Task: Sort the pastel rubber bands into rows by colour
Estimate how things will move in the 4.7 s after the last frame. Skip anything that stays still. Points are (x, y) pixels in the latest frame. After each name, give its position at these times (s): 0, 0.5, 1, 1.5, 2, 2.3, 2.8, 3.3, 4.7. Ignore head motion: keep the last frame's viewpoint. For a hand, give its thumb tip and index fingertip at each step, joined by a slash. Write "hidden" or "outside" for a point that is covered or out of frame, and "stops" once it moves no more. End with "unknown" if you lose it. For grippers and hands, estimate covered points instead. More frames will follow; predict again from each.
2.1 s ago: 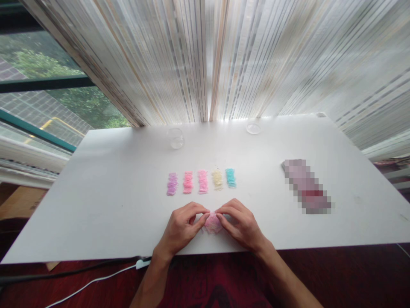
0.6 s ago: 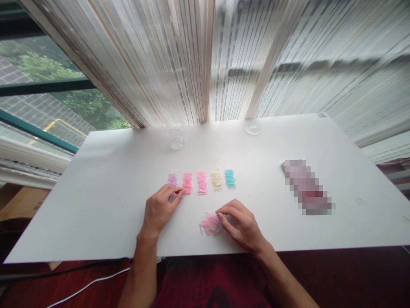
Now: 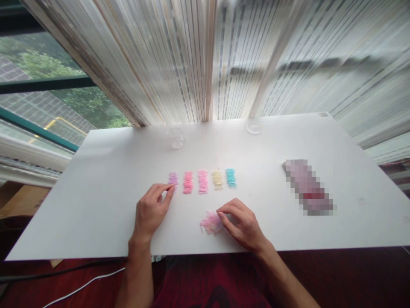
light pink rubber band: hidden hidden (211, 213) (213, 215) (212, 216) (212, 215) (211, 217) (211, 214) (201, 190)
left hand: (172, 189)/(174, 187) (206, 219)/(211, 215) (207, 215)/(211, 215) (210, 217)/(211, 216) (208, 218)/(209, 218) (208, 217)/(209, 219) (208, 218)/(208, 220) (209, 218)/(211, 209) (197, 189)/(199, 187)
right hand: (221, 213)/(218, 216) (228, 215)/(221, 213) (224, 224)/(218, 216) (216, 222)/(213, 218) (218, 219)/(214, 219) (219, 218)/(215, 221) (215, 219)/(212, 220) (217, 217)/(212, 215) (226, 207)/(222, 207)

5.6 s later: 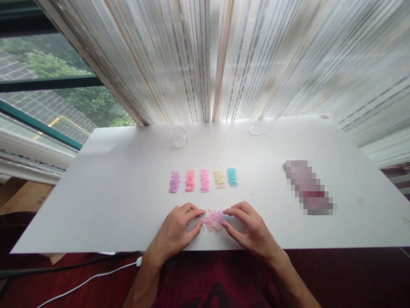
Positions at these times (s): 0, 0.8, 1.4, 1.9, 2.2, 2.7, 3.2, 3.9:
coral pink rubber band: hidden hidden hidden (204, 219) (204, 218) (207, 218) (211, 216) (212, 216)
left hand: (200, 220)/(207, 213) (199, 224)/(204, 219) (199, 221)/(202, 221) (200, 220)/(203, 221) (201, 219)/(203, 220) (203, 220)/(207, 220) (209, 221)/(210, 216) (208, 218)/(210, 220)
right hand: (225, 222)/(222, 213) (217, 235)/(214, 229) (217, 227)/(214, 226) (216, 228)/(213, 229) (218, 225)/(215, 225) (215, 221)/(211, 210) (216, 220)/(211, 219) (219, 218)/(216, 219)

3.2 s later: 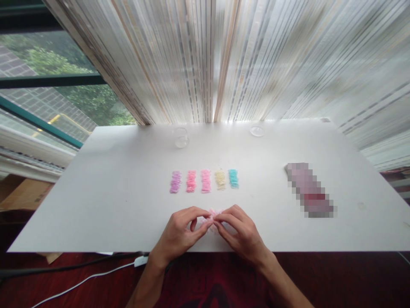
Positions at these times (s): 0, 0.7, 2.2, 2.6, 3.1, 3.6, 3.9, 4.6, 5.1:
coral pink rubber band: (213, 217) (214, 217) (213, 215) (187, 192) (188, 188) (190, 187) (190, 187) hidden hidden
left hand: (210, 222)/(212, 217) (209, 220)/(211, 221) (206, 217)/(208, 217) (183, 193)/(184, 190) (184, 188)/(185, 187) (186, 187)/(187, 186) (187, 187)/(187, 185) (198, 218)/(204, 213) (198, 226)/(202, 223)
right hand: (217, 221)/(213, 221) (220, 219)/(217, 220) (221, 218)/(217, 218) (236, 209)/(231, 206) stops

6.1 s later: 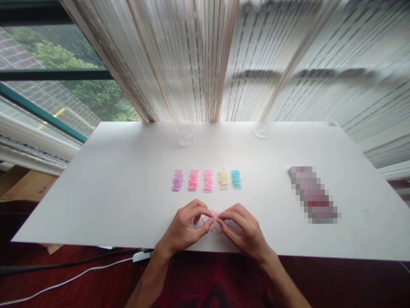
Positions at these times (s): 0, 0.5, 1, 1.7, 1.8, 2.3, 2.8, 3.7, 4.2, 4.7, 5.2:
right hand: (221, 220)/(218, 221) (223, 215)/(219, 213) (225, 213)/(223, 213) (225, 213)/(222, 214) (224, 213)/(222, 214) (224, 214)/(220, 213) (225, 213)/(221, 213) (224, 215)/(223, 216) stops

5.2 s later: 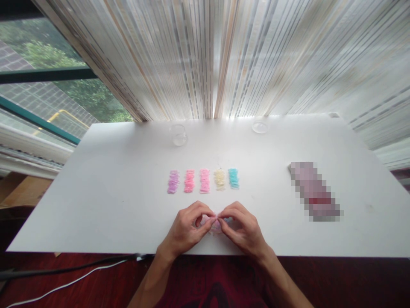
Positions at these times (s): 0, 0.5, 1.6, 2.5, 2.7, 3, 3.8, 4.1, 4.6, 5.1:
pink rubber band: (217, 217) (215, 216) (187, 188) hidden hidden hidden hidden hidden hidden hidden
purple rubber band: hidden hidden hidden (202, 221) (196, 216) (211, 215) (215, 213) stops
left hand: (213, 218)/(215, 219) (211, 217)/(212, 218) (183, 187)/(182, 186) (197, 222)/(200, 225) (193, 218)/(196, 218) (207, 217)/(209, 217) (210, 215)/(211, 214) stops

